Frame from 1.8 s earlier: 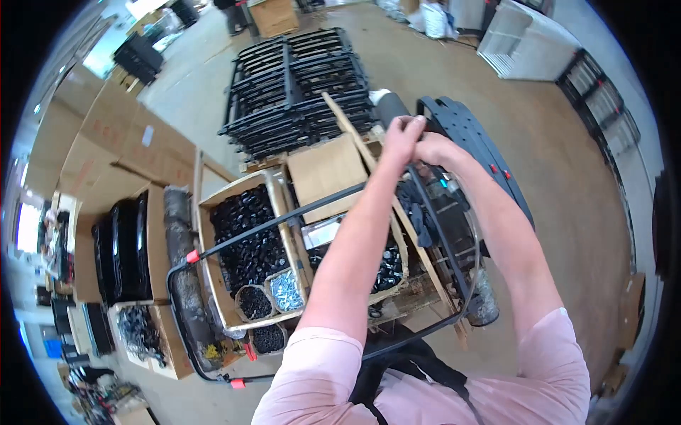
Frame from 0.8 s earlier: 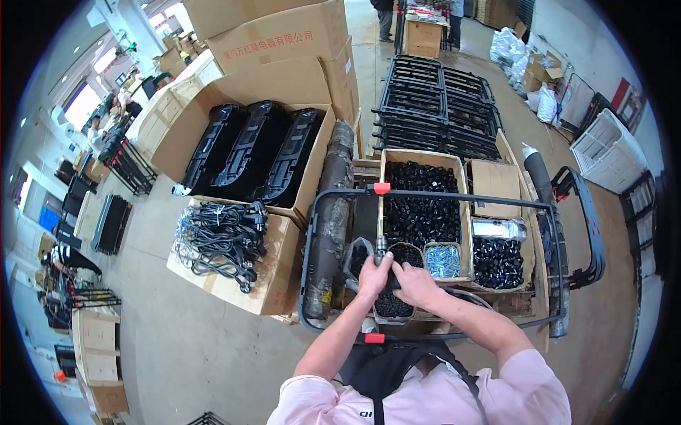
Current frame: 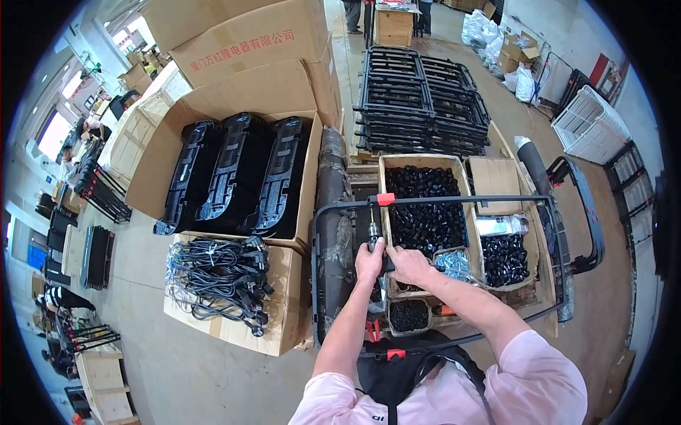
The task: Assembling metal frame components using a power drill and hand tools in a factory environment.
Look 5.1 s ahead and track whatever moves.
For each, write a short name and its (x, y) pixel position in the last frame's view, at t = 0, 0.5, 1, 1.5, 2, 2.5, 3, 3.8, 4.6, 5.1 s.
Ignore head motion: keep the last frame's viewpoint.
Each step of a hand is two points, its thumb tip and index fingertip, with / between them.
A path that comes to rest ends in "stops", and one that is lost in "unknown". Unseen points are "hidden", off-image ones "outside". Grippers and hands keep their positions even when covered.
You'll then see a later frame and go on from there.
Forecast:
pneumatic drill: (376, 244) (374, 243) (374, 238) (371, 240) (377, 244) (385, 243) (384, 240) (379, 234) (377, 241) (393, 286)
left hand: (381, 240)/(374, 250) (381, 239)/(371, 249) (381, 235)/(369, 243) (379, 237)/(363, 244) (381, 240)/(367, 249) (391, 240)/(378, 250) (391, 239)/(376, 247) (387, 234)/(367, 240) (385, 241)/(365, 249) (405, 286)/(391, 289)
right hand: (392, 274)/(392, 251) (390, 274)/(394, 251) (388, 266)/(392, 243) (389, 271)/(387, 252) (392, 275)/(389, 255) (401, 274)/(404, 254) (402, 272)/(404, 251) (394, 268)/(396, 247) (395, 273)/(395, 254) (409, 322)/(412, 298)

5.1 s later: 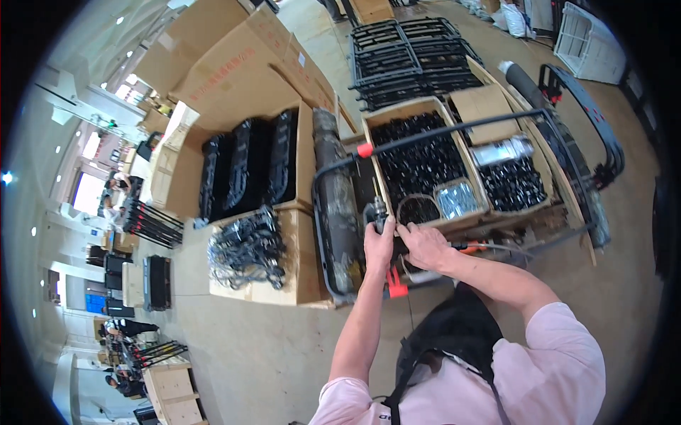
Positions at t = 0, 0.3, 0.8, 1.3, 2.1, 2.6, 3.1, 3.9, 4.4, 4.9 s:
pneumatic drill: (381, 223) (402, 313) (395, 329) (393, 323) (391, 315) (392, 318) (401, 326) (407, 314) (412, 307) (415, 306)
left hand: (390, 220)/(384, 228) (411, 313)/(404, 312) (398, 324)/(401, 328) (397, 317)/(397, 323) (396, 310)/(394, 316) (397, 316)/(395, 319) (406, 322)/(405, 327) (413, 312)/(408, 317) (415, 304)/(409, 306) (417, 301)/(411, 304)
right hand: (406, 256)/(402, 231) (422, 340)/(418, 316) (413, 354)/(411, 333) (412, 349)/(413, 330) (410, 343)/(408, 325) (410, 346)/(407, 332) (419, 352)/(416, 335) (424, 341)/(423, 320) (427, 335)/(424, 309) (430, 334)/(424, 316)

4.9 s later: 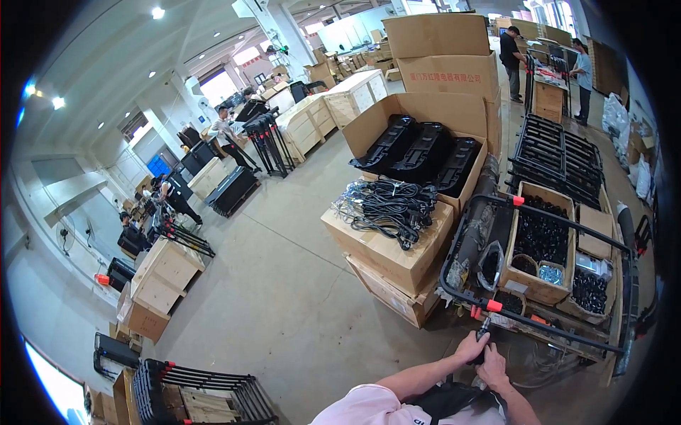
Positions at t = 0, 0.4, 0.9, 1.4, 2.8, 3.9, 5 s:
pneumatic drill: (482, 338) (481, 339) (478, 351) (563, 367) (577, 363) stops
black tubular metal frame with red clips: (564, 221) (564, 221) (564, 221) (564, 221) (568, 227) (580, 237) (580, 237)
black knob bolt: hidden hidden hidden hidden hidden (593, 304) (624, 355)
left hand: (488, 334)/(476, 337) (487, 337)/(475, 341) (485, 347)/(476, 352) (474, 353)/(466, 358) (479, 310)/(480, 312) (571, 300)/(568, 298) (617, 279)/(614, 282)
right hand: (478, 368)/(485, 350) (474, 371)/(483, 353) (475, 380)/(482, 365) (552, 379)/(564, 374) (621, 317)/(619, 323) (594, 306)/(594, 303) (623, 360)/(627, 351)

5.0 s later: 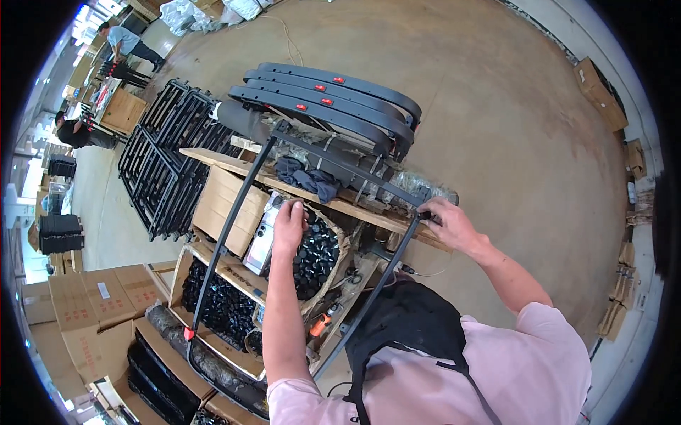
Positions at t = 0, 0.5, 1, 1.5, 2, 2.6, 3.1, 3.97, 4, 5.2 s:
black knob bolt: (294, 205) (257, 165) (258, 137) (252, 138) (249, 141) (245, 145) (241, 147) (233, 149) stops
left hand: (298, 205)/(302, 202) (268, 164)/(263, 158) (268, 141)/(267, 130) (268, 137)/(266, 127) (268, 137)/(271, 128) (269, 137)/(270, 128) (270, 137)/(270, 129) (271, 136)/(267, 128) (272, 135)/(268, 128) (285, 131)/(262, 118)
right hand: (432, 222)/(424, 210) (423, 220)/(426, 209) (423, 220)/(424, 211) (432, 226)/(427, 210) (423, 219)/(431, 212) (420, 215)/(430, 206) (426, 222)/(438, 210) (433, 222)/(446, 217) (435, 224)/(446, 218) (427, 219)/(431, 209)

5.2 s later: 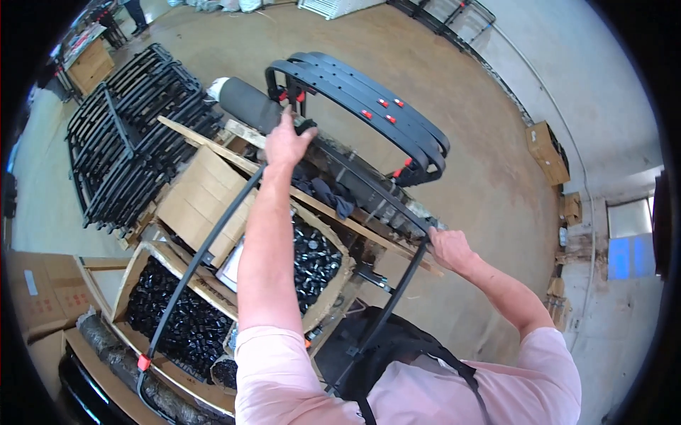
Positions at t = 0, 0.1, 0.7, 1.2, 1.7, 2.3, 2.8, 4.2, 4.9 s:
black tubular metal frame with red clips: (213, 234) (209, 239) (216, 230) (209, 244) (203, 256) (186, 245) (176, 229) (174, 265) (174, 265)
left hand: (310, 131)/(286, 108) (305, 131)/(282, 107) (233, 134)/(211, 133) (302, 136)/(288, 129) (304, 127)/(296, 125) (228, 351)/(224, 348) outside outside outside
right hand: (431, 245)/(435, 237) (432, 244)/(437, 237) (429, 242)/(436, 232) (429, 245)/(437, 237) (431, 238)/(441, 235) (418, 221)/(429, 220) (413, 207)/(423, 204) outside outside

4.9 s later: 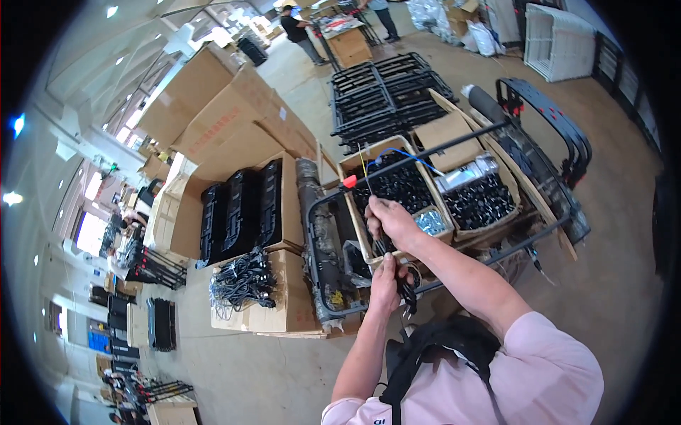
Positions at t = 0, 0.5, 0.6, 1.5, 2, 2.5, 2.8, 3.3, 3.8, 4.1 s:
black power cord with colored wire ends: (392, 260) (426, 259) (428, 260) (374, 313) (393, 345) (371, 338) (369, 333) stops
left hand: (389, 254)/(399, 266) (434, 264)/(437, 277) (436, 268)/(439, 280) (324, 285)/(346, 287) (358, 333)/(373, 335) (359, 331)/(366, 329) (358, 322)/(365, 321) stops
right hand: (373, 198)/(371, 216) (425, 143)/(419, 152) (426, 136)/(421, 145) (381, 306)/(391, 329) (403, 348)/(410, 356) (367, 342)/(380, 342) (375, 326)/(373, 333) (376, 324)/(373, 332) (370, 324)/(367, 334) (369, 322)/(366, 332)

